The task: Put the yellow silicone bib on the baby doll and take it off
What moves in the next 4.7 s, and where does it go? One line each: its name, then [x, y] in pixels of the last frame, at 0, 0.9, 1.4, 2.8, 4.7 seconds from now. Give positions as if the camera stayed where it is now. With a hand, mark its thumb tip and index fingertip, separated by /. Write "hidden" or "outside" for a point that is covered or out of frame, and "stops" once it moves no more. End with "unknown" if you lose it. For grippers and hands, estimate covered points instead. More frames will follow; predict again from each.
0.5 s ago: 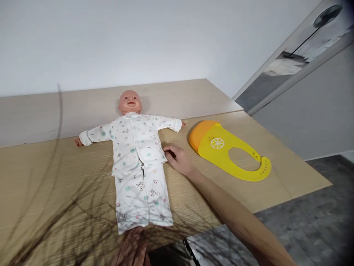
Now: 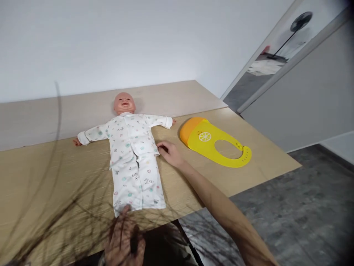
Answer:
left hand: [133, 232]/[133, 210] [132, 218]/[128, 201] [135, 212]/[131, 200] [131, 223]/[141, 208] [137, 229]/[145, 215]
right hand: [159, 149]/[156, 149] [174, 183]/[167, 178] [147, 232]/[137, 216] [145, 228]/[144, 215] unknown

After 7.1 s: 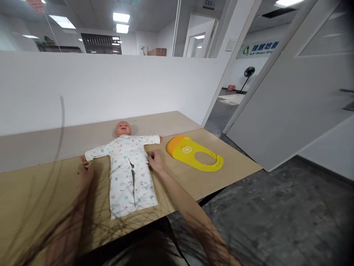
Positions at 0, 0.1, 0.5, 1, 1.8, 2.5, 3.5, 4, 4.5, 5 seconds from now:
right hand: [149, 158]/[149, 154] [149, 158]/[150, 155] [163, 165]/[163, 162] [156, 188]/[156, 188] [158, 184]/[156, 185] [151, 207]/[152, 199] [154, 201]/[153, 199] [165, 194]/[166, 184] [200, 169]/[196, 164] [194, 164]/[189, 160]

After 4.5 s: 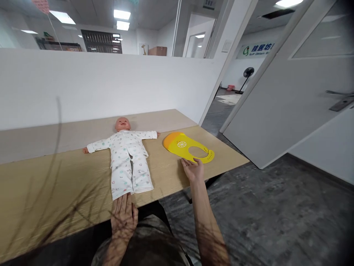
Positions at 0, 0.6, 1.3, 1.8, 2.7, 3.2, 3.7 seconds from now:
yellow silicone bib with orange pocket: [184, 146] [184, 145] [182, 144] [182, 142] [152, 134] [129, 139] [127, 131]
left hand: [130, 204]/[133, 193] [131, 202]/[131, 194] [132, 203]/[133, 193] [132, 204]/[133, 192] [113, 152]/[110, 151] [100, 131]/[110, 137] [113, 119]/[117, 124]
right hand: [192, 160]/[189, 156] [187, 155]/[183, 153] [208, 159]/[206, 157] [183, 145]/[186, 144] [169, 134]/[162, 126] [137, 120]/[129, 118] [130, 111]/[128, 109]

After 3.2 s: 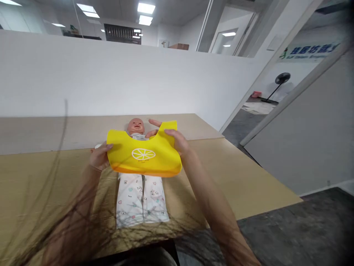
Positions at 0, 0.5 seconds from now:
yellow silicone bib with orange pocket: [144, 151] [141, 136]
left hand: [109, 137]/[120, 143] [126, 121]/[130, 126]
right hand: [161, 130]/[149, 124] [150, 115]/[146, 110]

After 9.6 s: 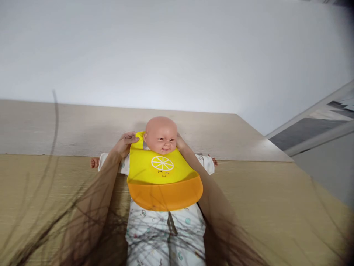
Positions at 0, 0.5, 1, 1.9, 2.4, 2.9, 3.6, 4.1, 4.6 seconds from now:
yellow silicone bib with orange pocket: [163, 164] [162, 164] [161, 163] [158, 160] [158, 159] [157, 157] [160, 168] [159, 167] [156, 168]
baby doll in white pajamas: [165, 201] [166, 201] [164, 200] [161, 196] [159, 195] [156, 189] stops
left hand: [141, 140]/[140, 138] [143, 137]/[143, 136] [147, 136]/[144, 135] [147, 137]/[144, 132] [143, 140]/[144, 138] [142, 140]/[139, 142] [129, 179]/[130, 172] [126, 186]/[122, 170] [122, 233]/[125, 209]

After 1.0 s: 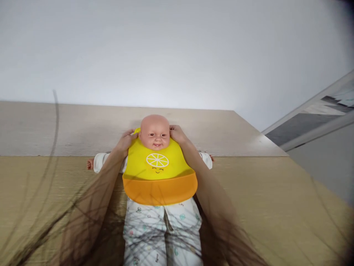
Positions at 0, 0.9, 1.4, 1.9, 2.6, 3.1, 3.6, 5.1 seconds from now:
yellow silicone bib with orange pocket: [158, 161] [154, 158] [154, 157] [153, 155] [155, 165] [154, 165] [151, 166] [151, 166]
baby doll in white pajamas: [161, 197] [158, 194] [157, 193] [153, 187] stops
left hand: [143, 135]/[140, 133] [143, 136]/[140, 131] [139, 138]/[140, 137] [138, 139]/[135, 141] [124, 178]/[125, 171] [121, 185]/[117, 169] [118, 232]/[121, 207] outside/[132, 256]

